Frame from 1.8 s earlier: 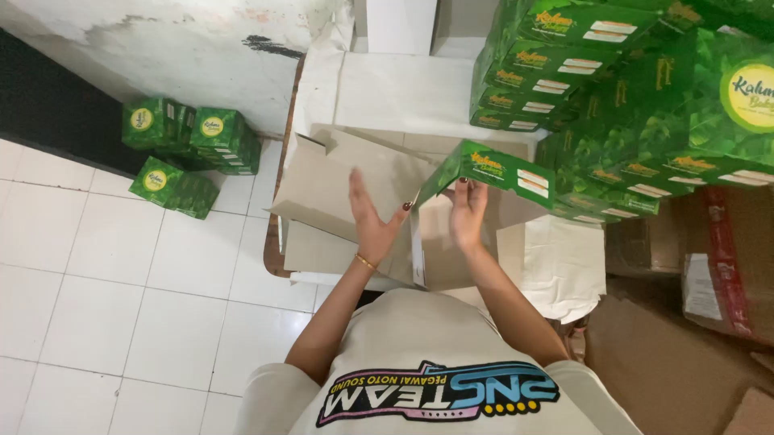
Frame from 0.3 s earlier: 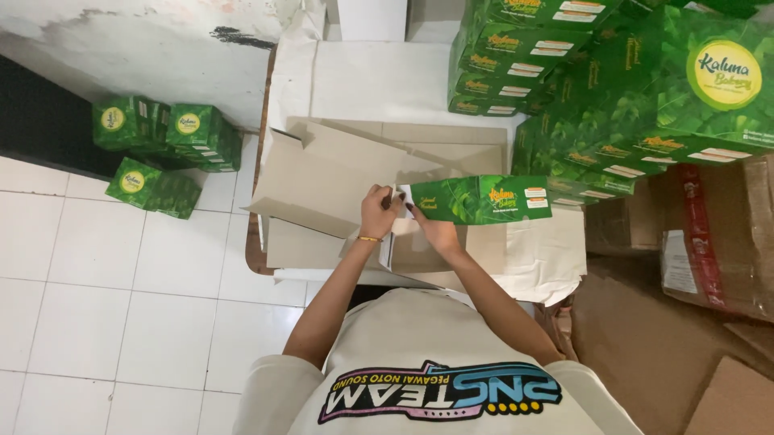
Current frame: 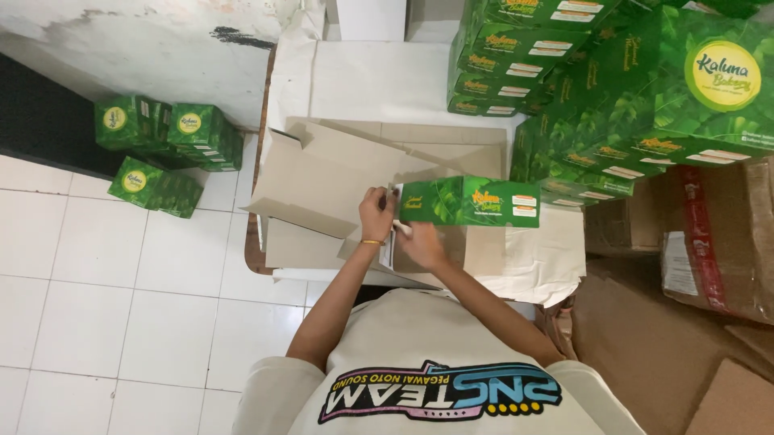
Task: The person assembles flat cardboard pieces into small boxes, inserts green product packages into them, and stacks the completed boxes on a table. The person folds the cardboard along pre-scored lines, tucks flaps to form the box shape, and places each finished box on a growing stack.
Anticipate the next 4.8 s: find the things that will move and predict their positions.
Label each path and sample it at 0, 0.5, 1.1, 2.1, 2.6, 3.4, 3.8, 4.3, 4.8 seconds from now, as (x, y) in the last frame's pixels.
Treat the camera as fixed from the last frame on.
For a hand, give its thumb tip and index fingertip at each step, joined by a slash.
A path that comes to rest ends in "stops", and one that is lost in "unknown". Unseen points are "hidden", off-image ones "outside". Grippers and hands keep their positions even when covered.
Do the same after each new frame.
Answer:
green Kaluna Bakery box: (450, 220) (443, 223) (437, 209) (428, 218) (417, 220) (367, 85) (322, 50) (321, 52) (270, 47)
green Kaluna Bakery folding carton: (333, 181) (333, 181) (333, 181) (333, 181) (333, 181) (333, 181) (333, 181) (333, 181) (363, 182)
left hand: (393, 197)/(391, 201) (397, 205)/(391, 207) (383, 219)/(381, 211) (376, 219)/(387, 190) (391, 224)/(380, 212) (322, 232)/(324, 214) (342, 273)/(339, 260) (340, 273)/(340, 264) (375, 256)/(374, 259)
right hand: (398, 232)/(400, 222) (404, 214)/(410, 205) (390, 209)/(394, 202) (475, 213)/(460, 195) (454, 231)/(459, 216) (445, 144)/(447, 142) (383, 88)/(398, 83) (381, 102)/(401, 90) (395, 277)/(390, 246)

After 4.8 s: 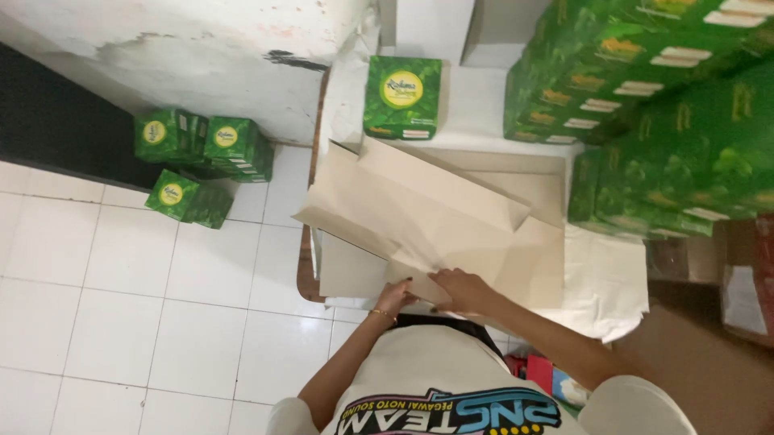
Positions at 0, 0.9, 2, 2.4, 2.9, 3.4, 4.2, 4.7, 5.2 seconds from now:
green Kaluna Bakery folding carton: (423, 224) (434, 240) (557, 151) (503, 225) (452, 199) (458, 187) (458, 177) (454, 184) (457, 185)
flat cardboard box blank: hidden hidden (417, 247) (379, 238) stops
left hand: (409, 282)/(406, 283) (432, 262)/(382, 248) (408, 271)/(360, 249) (428, 205)/(451, 191) (395, 205)/(407, 205) (411, 246)/(411, 251) (402, 254)/(399, 259) (415, 258)/(410, 261) (422, 264)/(418, 272)
right hand: (437, 308)/(430, 275) (444, 263)/(444, 263) (667, 127)/(658, 122) (461, 216)/(448, 201) (453, 307)/(436, 236) (440, 277)/(438, 271) (457, 258)/(461, 263) (429, 270)/(429, 267) (431, 269)/(427, 264)

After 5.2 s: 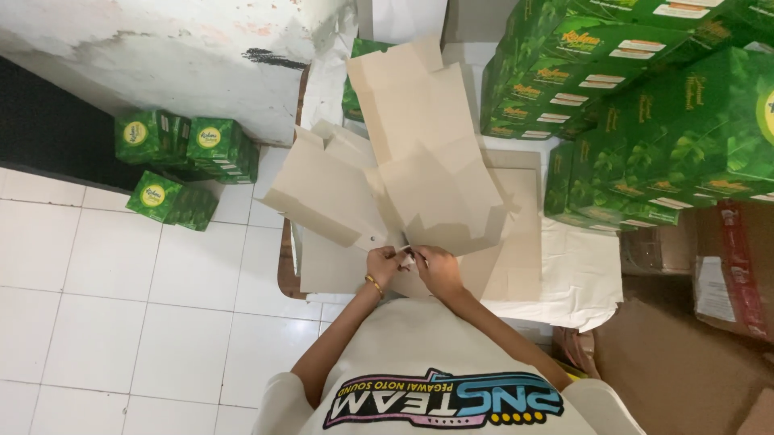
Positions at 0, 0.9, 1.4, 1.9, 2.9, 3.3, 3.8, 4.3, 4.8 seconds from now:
green Kaluna Bakery folding carton: (429, 163) (418, 156) (426, 159) (429, 157) (432, 160) (410, 152) (381, 158) (387, 161) (384, 165)
left hand: (407, 253)/(404, 260) (398, 245)/(383, 239) (396, 255)/(388, 252) (394, 251)/(391, 253) (397, 253)/(386, 231) (361, 239)/(355, 225) (403, 239)/(398, 245) (412, 257)/(413, 249) (415, 262)/(412, 235)
right hand: (415, 255)/(411, 250) (406, 257)/(407, 249) (410, 258)/(409, 249) (402, 246)/(399, 245) (449, 223)/(462, 200) (466, 226)/(463, 223) (438, 233)/(432, 234) (423, 246)/(425, 253) (422, 242)/(419, 250)

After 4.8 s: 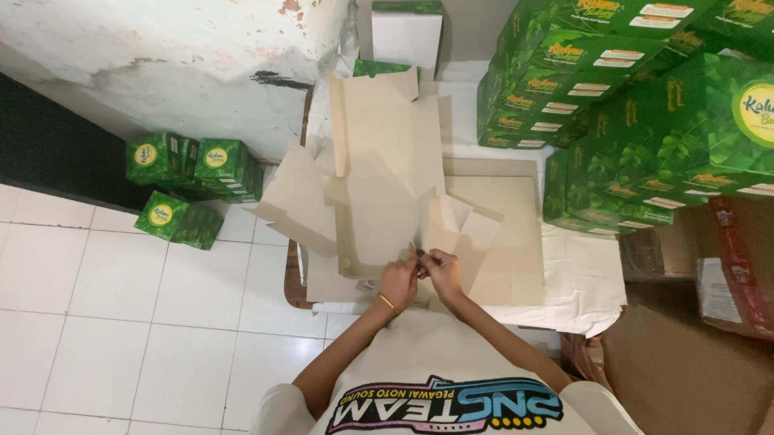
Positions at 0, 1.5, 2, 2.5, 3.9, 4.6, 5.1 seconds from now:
green Kaluna Bakery folding carton: (385, 179) (407, 189) (388, 205) (394, 233) (389, 228) (390, 238) (425, 231)
left hand: (416, 274)/(414, 247) (414, 268)/(411, 236) (399, 201)/(403, 196) (422, 254)/(421, 235) (426, 264)/(431, 248) (425, 261)/(432, 263) (368, 247)/(334, 227)
right hand: (423, 254)/(420, 262) (416, 226)/(450, 204) (436, 243)/(437, 249) (436, 241)/(434, 245) (438, 252)/(432, 250) (429, 257)/(429, 254) (453, 255)/(452, 252)

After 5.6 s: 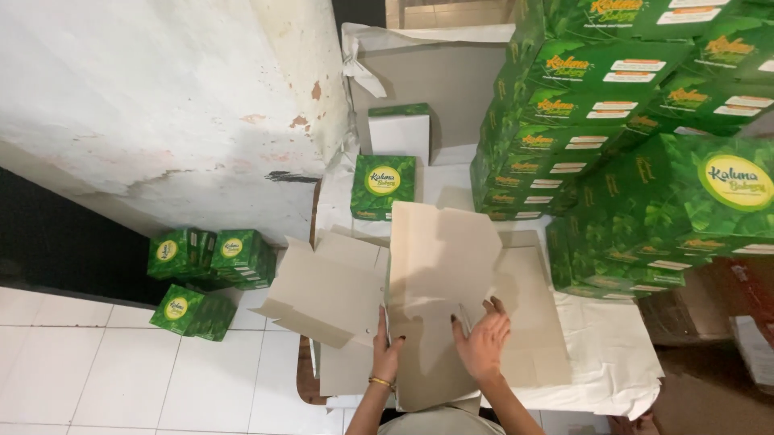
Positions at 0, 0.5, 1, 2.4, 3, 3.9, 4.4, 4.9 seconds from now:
green Kaluna Bakery folding carton: (435, 302) (475, 298) (470, 313) (455, 330) (441, 331) (453, 351) (455, 317) (452, 313)
left hand: (401, 342)/(383, 307) (428, 347)/(418, 314) (400, 325)/(398, 326) (399, 315)/(398, 316) (398, 322)/(394, 318) (398, 343)/(402, 304) (437, 347)/(416, 307) (419, 324)/(421, 310)
right hand: (452, 321)/(483, 306) (433, 298)/(432, 307) (416, 327)/(425, 312) (407, 350)/(412, 337) (406, 316)/(411, 318) (414, 309)/(418, 313) (435, 313)/(433, 317) (459, 291)/(461, 287)

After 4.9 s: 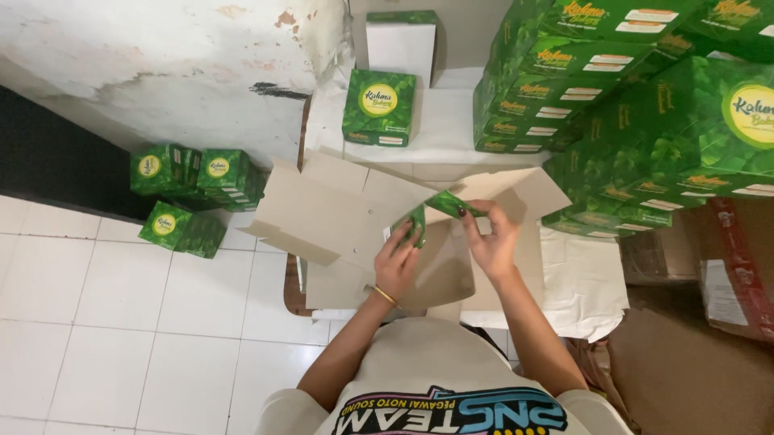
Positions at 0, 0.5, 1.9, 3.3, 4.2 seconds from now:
green Kaluna Bakery folding carton: (453, 236) (448, 249) (433, 251) (421, 243) (445, 258)
left hand: (418, 246)/(421, 232) (413, 236)/(410, 237) (391, 234)/(394, 205) (429, 228)/(423, 230) (495, 275)/(467, 244)
right hand: (463, 213)/(466, 209) (430, 248)/(430, 243) (419, 233)/(409, 224) (450, 229)/(452, 214) (506, 227)/(487, 200)

